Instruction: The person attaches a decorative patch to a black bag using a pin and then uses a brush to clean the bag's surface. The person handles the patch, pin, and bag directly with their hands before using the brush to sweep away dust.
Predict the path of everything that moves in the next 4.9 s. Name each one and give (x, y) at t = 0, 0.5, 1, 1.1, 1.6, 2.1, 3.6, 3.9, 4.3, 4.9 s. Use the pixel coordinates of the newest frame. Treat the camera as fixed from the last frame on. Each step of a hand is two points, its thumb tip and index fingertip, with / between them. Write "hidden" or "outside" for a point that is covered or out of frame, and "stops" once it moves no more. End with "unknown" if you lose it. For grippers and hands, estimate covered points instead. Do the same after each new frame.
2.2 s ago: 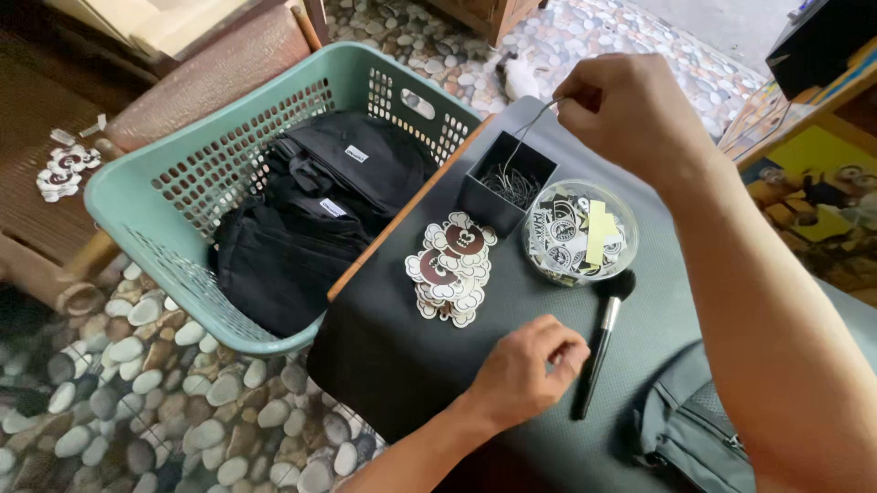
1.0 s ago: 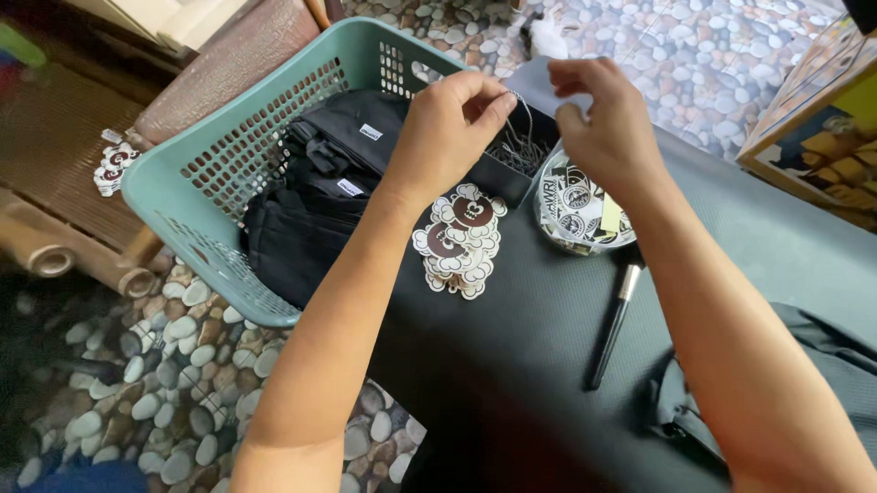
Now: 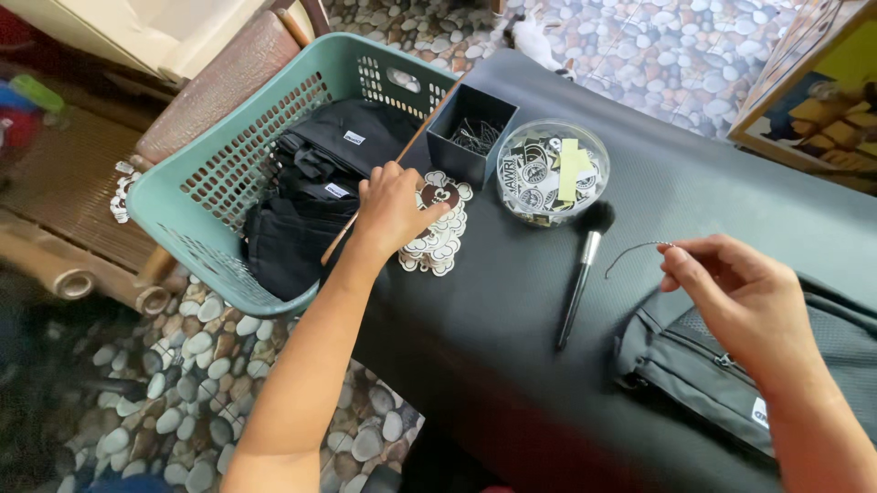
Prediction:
thin metal ball chain: (636, 246) (660, 284) (716, 307) (721, 307) (712, 318) (706, 318) (687, 315) (692, 316) (724, 317) (802, 329)
brown and white skull-and-crossbones patch: (440, 196) (435, 193) (397, 171) (398, 176) (425, 194) (442, 218) (416, 232) (400, 225) (423, 235) (760, 349)
left hand: (448, 208)/(418, 193) (428, 185)/(418, 180) (382, 160)/(380, 160) (384, 170)/(380, 172) (410, 187)/(405, 186) (430, 191)/(429, 203) (391, 217)/(399, 228) (378, 211)/(384, 218) (402, 218)/(398, 232) (750, 325)/(748, 332)
right hand: (671, 255)/(661, 259) (699, 298)/(687, 288) (758, 323)/(742, 309) (761, 325)/(746, 309) (751, 331)/(735, 317) (745, 333)/(731, 320) (736, 336)/(721, 324) (740, 337)/(725, 323) (767, 337)/(750, 322) (821, 339)/(815, 322)

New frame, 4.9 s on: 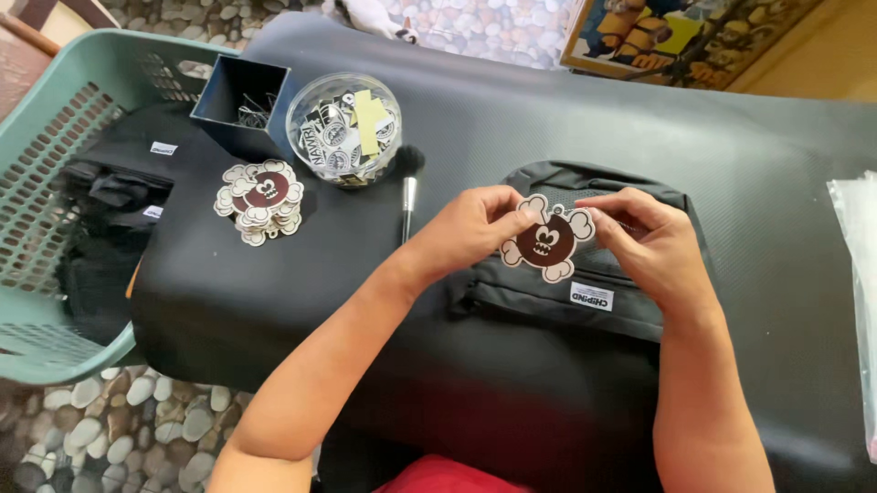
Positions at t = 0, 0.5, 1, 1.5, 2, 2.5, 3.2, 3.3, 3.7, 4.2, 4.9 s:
thin metal ball chain: (575, 210) (572, 207) (569, 204) (566, 201) (544, 220) (540, 220) (554, 223) stops
brown and white skull-and-crossbones patch: (547, 238) (532, 232) (532, 232) (520, 198) (528, 209) stops
left hand: (532, 220)/(535, 227) (519, 213)/(522, 219) (520, 207)/(520, 212) (507, 212)/(499, 197) (515, 224)/(512, 184) (521, 221)/(522, 190) (528, 222)/(527, 191) (526, 221)/(527, 191) (530, 224)/(529, 193) (515, 208)/(531, 194) (519, 207)/(532, 194)
right hand: (589, 213)/(583, 200) (569, 233)/(558, 182) (544, 233)/(537, 222) (593, 202)/(585, 191) (550, 217)/(555, 211) (536, 211)/(543, 202) (543, 205)/(551, 206) (542, 205)/(550, 206) (541, 207)/(549, 206) stops

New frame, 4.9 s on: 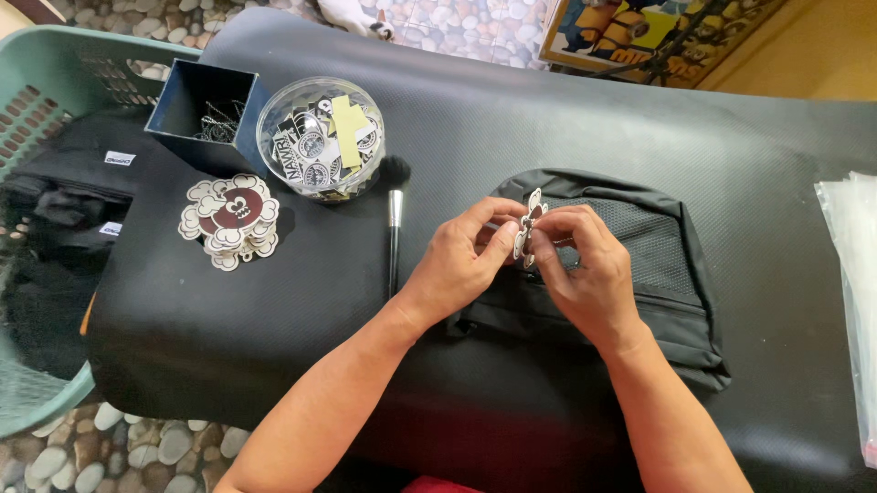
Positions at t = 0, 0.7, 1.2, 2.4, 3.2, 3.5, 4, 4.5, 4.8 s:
thin metal ball chain: (551, 242) (551, 241) (547, 238) (488, 284) (482, 302) (484, 301) (482, 306) (476, 307) (474, 306)
brown and white skull-and-crossbones patch: (529, 226) (529, 226) (529, 226) (504, 251) stops
left hand: (514, 225)/(528, 211) (514, 225)/(527, 214) (512, 224)/(518, 221) (466, 296)/(454, 298) (456, 326)/(446, 296) (458, 321)/(457, 314) (469, 307)/(464, 314) stops
right hand: (537, 230)/(540, 226) (539, 231)/(537, 224) (524, 241)/(529, 221) (524, 301)/(518, 271) (489, 328)/(494, 311) (488, 310)/(499, 304) (488, 308)/(494, 300) (480, 309)/(486, 302) (481, 308)/(488, 309)

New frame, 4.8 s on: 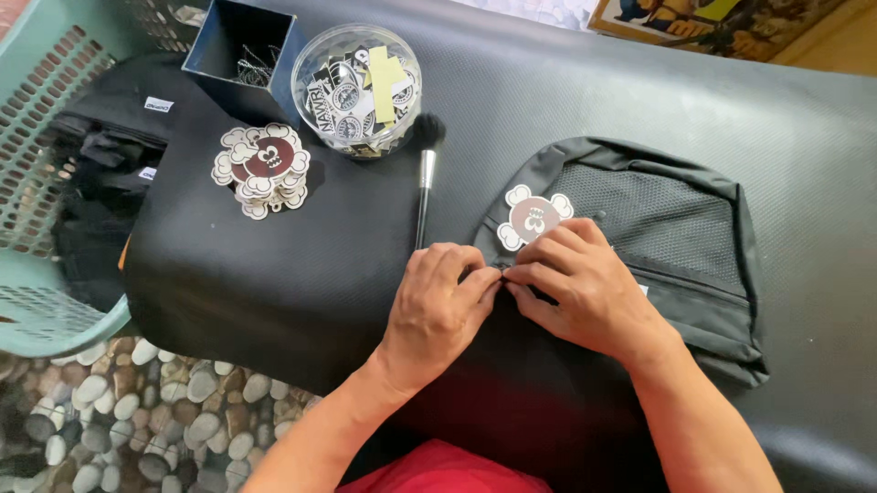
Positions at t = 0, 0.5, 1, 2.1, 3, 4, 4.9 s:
left hand: (497, 276)/(493, 276) (504, 311)/(497, 312) (500, 309)/(506, 285) (493, 281)/(495, 277) (491, 295)/(494, 288) (482, 283)/(486, 280) (487, 283)/(486, 277)
right hand: (510, 278)/(517, 280) (507, 286)/(514, 285) (498, 302)/(502, 298) (521, 276)/(532, 276) (506, 285)/(511, 276) stops

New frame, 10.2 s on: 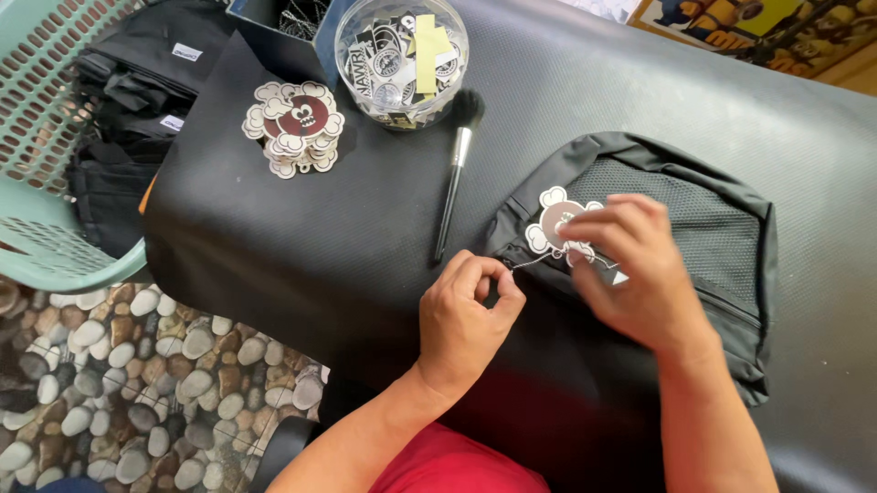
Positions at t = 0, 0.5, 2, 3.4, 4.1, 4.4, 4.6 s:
thin metal ball chain: (545, 255) (537, 253) (551, 231) (536, 232) (550, 228) stops
brown and white skull-and-crossbones patch: (565, 225) (565, 225) (548, 229) (526, 234) (538, 228) (538, 225) (544, 222)
left hand: (506, 279)/(500, 287) (501, 293)/(501, 297) (583, 208)/(579, 202) (568, 200)/(579, 169) (565, 207)/(577, 175) (569, 206)/(580, 171) (575, 200)/(587, 169)
right hand: (567, 251)/(562, 235) (584, 270)/(590, 264) (585, 230)/(591, 222) (544, 240)/(547, 229) (569, 218)/(584, 191) (576, 207)/(578, 197) (580, 207)/(582, 198)

